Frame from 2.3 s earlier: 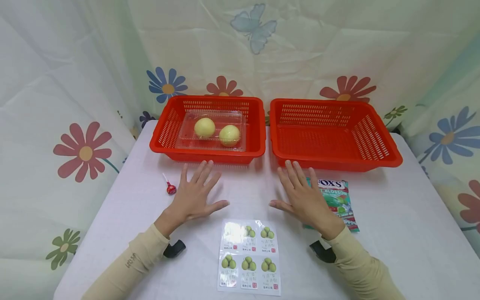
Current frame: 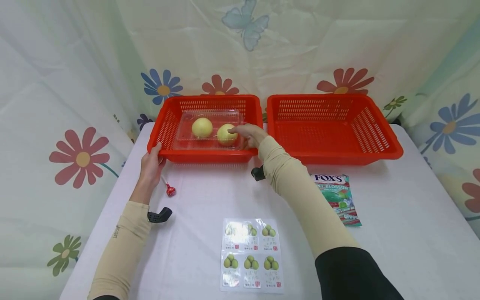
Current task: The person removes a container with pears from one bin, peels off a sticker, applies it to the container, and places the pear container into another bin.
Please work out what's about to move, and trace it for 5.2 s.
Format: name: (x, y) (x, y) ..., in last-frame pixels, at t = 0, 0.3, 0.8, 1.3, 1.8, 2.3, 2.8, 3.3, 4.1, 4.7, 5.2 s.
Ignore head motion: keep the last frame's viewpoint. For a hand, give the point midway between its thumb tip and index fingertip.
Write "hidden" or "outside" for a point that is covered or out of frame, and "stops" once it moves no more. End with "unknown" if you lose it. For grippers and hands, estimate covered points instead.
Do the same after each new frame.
clear plastic container with two pears: (210, 130) (210, 130) (209, 130) (207, 129) (206, 120) (211, 113) (216, 119) (224, 152) (238, 187) (248, 186) (247, 185)
right hand: (244, 132) (245, 132) (242, 131) (242, 128) (241, 120) (249, 111) (260, 118) (273, 153) (289, 189) (293, 190) (293, 189)

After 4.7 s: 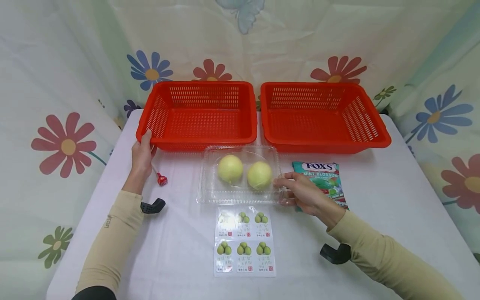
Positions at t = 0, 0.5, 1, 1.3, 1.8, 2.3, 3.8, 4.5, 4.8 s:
white sheet of pear stickers: (245, 241) (245, 241) (245, 241) (245, 241) (245, 241) (246, 241) (252, 234) (256, 244) (254, 239)
pear label sticker: (224, 257) (224, 257) (224, 257) (224, 257) (224, 257) (224, 257) (235, 232) stops
left hand: (160, 129) (160, 128) (158, 131) (161, 151) (239, 235) (245, 235) (252, 216) (252, 223) (252, 222)
right hand: (287, 179) (286, 178) (287, 184) (288, 214) (266, 236) (264, 239) (256, 220) stops

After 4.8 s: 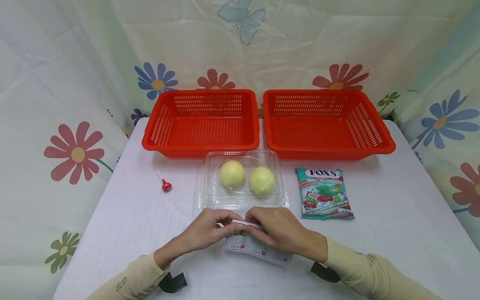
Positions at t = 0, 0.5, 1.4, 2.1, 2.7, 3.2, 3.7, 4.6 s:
white sheet of pear stickers: (256, 246) (260, 253) (257, 251) (255, 244) (249, 238) (251, 241) stops
right hand: (256, 227) (254, 229) (253, 224) (252, 225) (256, 224) (254, 223) (251, 220) (252, 218)

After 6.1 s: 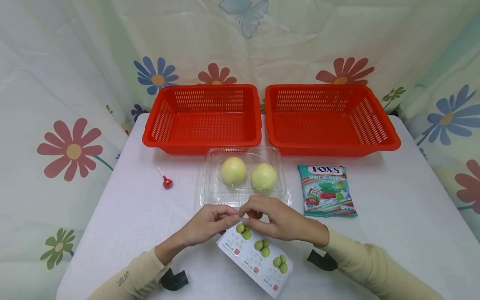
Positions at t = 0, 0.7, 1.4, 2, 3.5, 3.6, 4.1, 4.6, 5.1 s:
white sheet of pear stickers: (257, 254) (257, 233) (256, 229) (259, 234) (258, 237) (260, 239) (257, 250) stops
pear label sticker: (237, 238) (235, 220) (234, 221) (237, 223) (239, 227) (241, 229) (243, 221) (251, 201) (252, 175)
left hand: (252, 222) (245, 205) (246, 210) (248, 212) (247, 216) (248, 219) (247, 232) (225, 219) (215, 173)
right hand: (253, 221) (255, 213) (251, 211) (251, 211) (255, 216) (254, 218) (258, 212) (265, 190) (263, 167)

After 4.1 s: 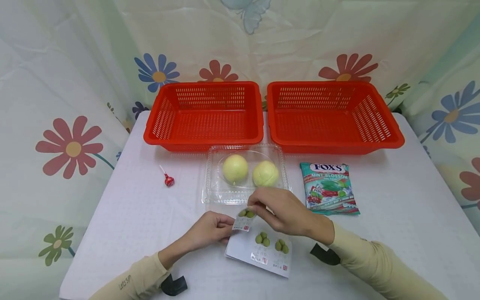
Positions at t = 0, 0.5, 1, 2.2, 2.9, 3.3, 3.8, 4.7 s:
pear label sticker: (245, 219) (253, 199) (253, 174) (246, 172) stops
left hand: (249, 230) (227, 217) (217, 171) (223, 174) stops
right hand: (260, 211) (267, 188) (265, 165) (255, 164) (256, 173) (256, 174) (255, 174) (292, 167)

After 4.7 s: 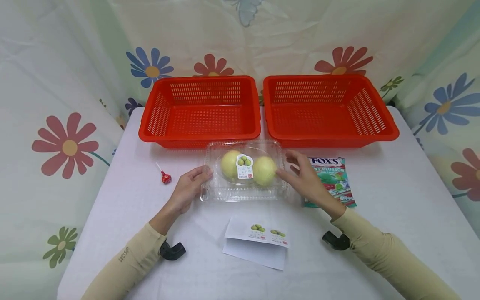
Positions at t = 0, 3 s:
clear plastic container with two pears: (245, 171) (324, 99)
pear label sticker: (245, 167) (326, 91)
left hand: (220, 170) (294, 129)
right hand: (291, 162) (364, 92)

